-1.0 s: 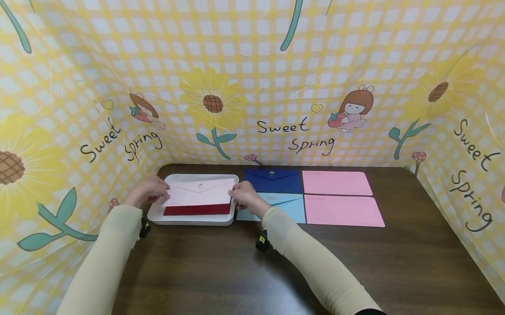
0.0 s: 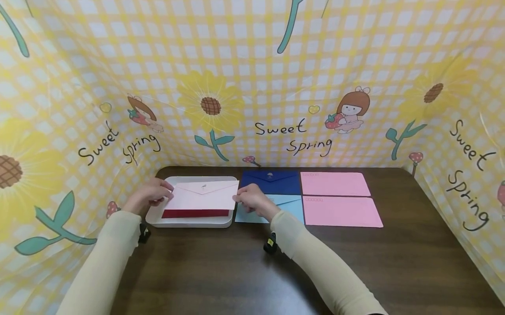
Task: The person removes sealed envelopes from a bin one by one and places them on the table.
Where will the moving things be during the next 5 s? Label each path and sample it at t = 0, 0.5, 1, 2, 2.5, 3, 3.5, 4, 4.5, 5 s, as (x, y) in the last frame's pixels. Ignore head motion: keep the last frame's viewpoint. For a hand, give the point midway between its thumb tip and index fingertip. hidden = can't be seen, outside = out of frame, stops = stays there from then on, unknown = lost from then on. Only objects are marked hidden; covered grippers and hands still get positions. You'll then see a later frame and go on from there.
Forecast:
pale pink envelope: (202, 195) (206, 196) (211, 196) (229, 199) (239, 202) (246, 207) (249, 211) (257, 216) (264, 224) (268, 230)
left hand: (167, 194) (169, 193) (173, 193) (163, 204) (160, 208) stops
right hand: (228, 199) (231, 199) (236, 200) (253, 204) (265, 208) (270, 212) (273, 216) (282, 221) (288, 227) (292, 234)

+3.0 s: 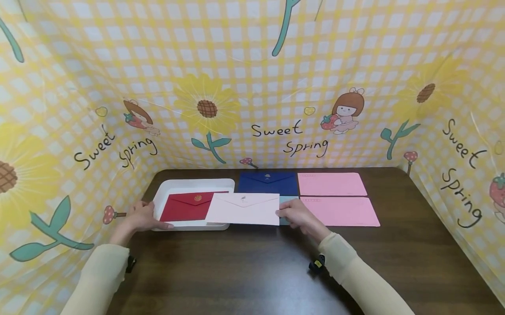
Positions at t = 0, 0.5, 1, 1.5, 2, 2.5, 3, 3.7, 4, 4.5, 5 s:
pale pink envelope: (244, 208) (247, 213) (255, 218) (262, 225) (266, 232) (267, 238) (270, 242) stops
right hand: (268, 213) (271, 217) (280, 221) (286, 228) (290, 235) (292, 241) (294, 245) (295, 248) (296, 249) (295, 247) (298, 245)

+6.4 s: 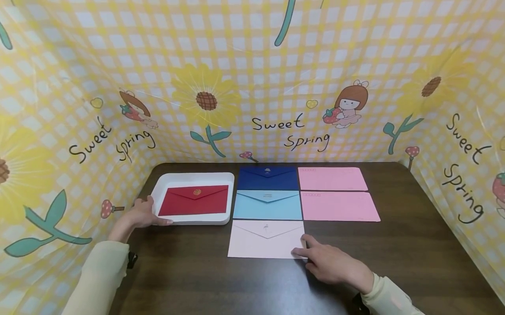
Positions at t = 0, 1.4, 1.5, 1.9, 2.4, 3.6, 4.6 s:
left hand: (152, 208) (155, 209) (155, 209) (153, 207) (149, 192) (155, 185) (157, 192)
right hand: (290, 257) (289, 241) (287, 243) (285, 243) (273, 227) (221, 189) (208, 194)

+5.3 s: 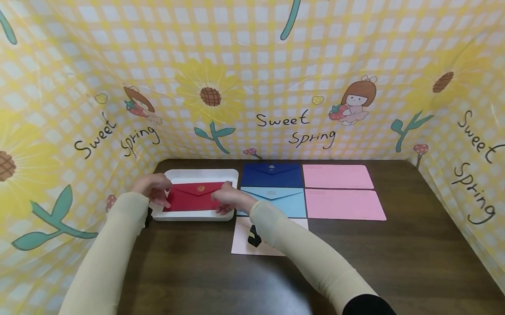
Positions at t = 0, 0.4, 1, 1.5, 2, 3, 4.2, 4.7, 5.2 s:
red envelope: (198, 196) (198, 196) (197, 196) (199, 195) (199, 194) (200, 192) (208, 191) (214, 192) (220, 195)
left hand: (162, 188) (162, 189) (161, 192) (160, 195) (159, 195) (161, 194) (170, 189) (161, 190) (154, 202)
right hand: (210, 193) (209, 193) (210, 189) (216, 187) (221, 189) (221, 188) (236, 191) (241, 192) (245, 194)

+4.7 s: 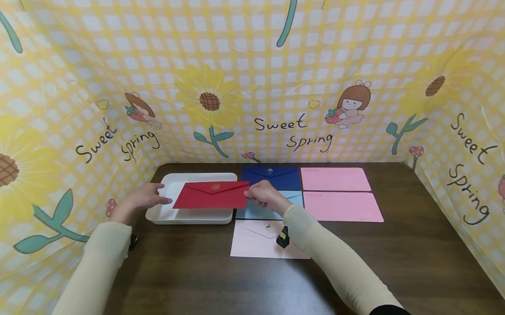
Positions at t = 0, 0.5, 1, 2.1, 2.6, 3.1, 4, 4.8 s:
red envelope: (213, 195) (219, 198) (224, 201) (248, 208) (258, 211) (270, 217) (289, 230) (312, 235)
left hand: (161, 194) (154, 205) stops
right hand: (239, 195) (244, 197) (250, 199) (271, 206) (282, 209) (294, 215) (312, 227) (336, 235)

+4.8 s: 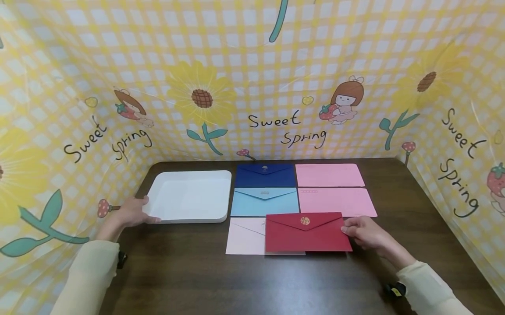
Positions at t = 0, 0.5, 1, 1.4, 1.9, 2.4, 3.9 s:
red envelope: (307, 232) (324, 235) (336, 239) (343, 237) stops
right hand: (330, 231) (347, 234) (359, 238) (367, 237) (368, 236) (371, 235) (349, 243)

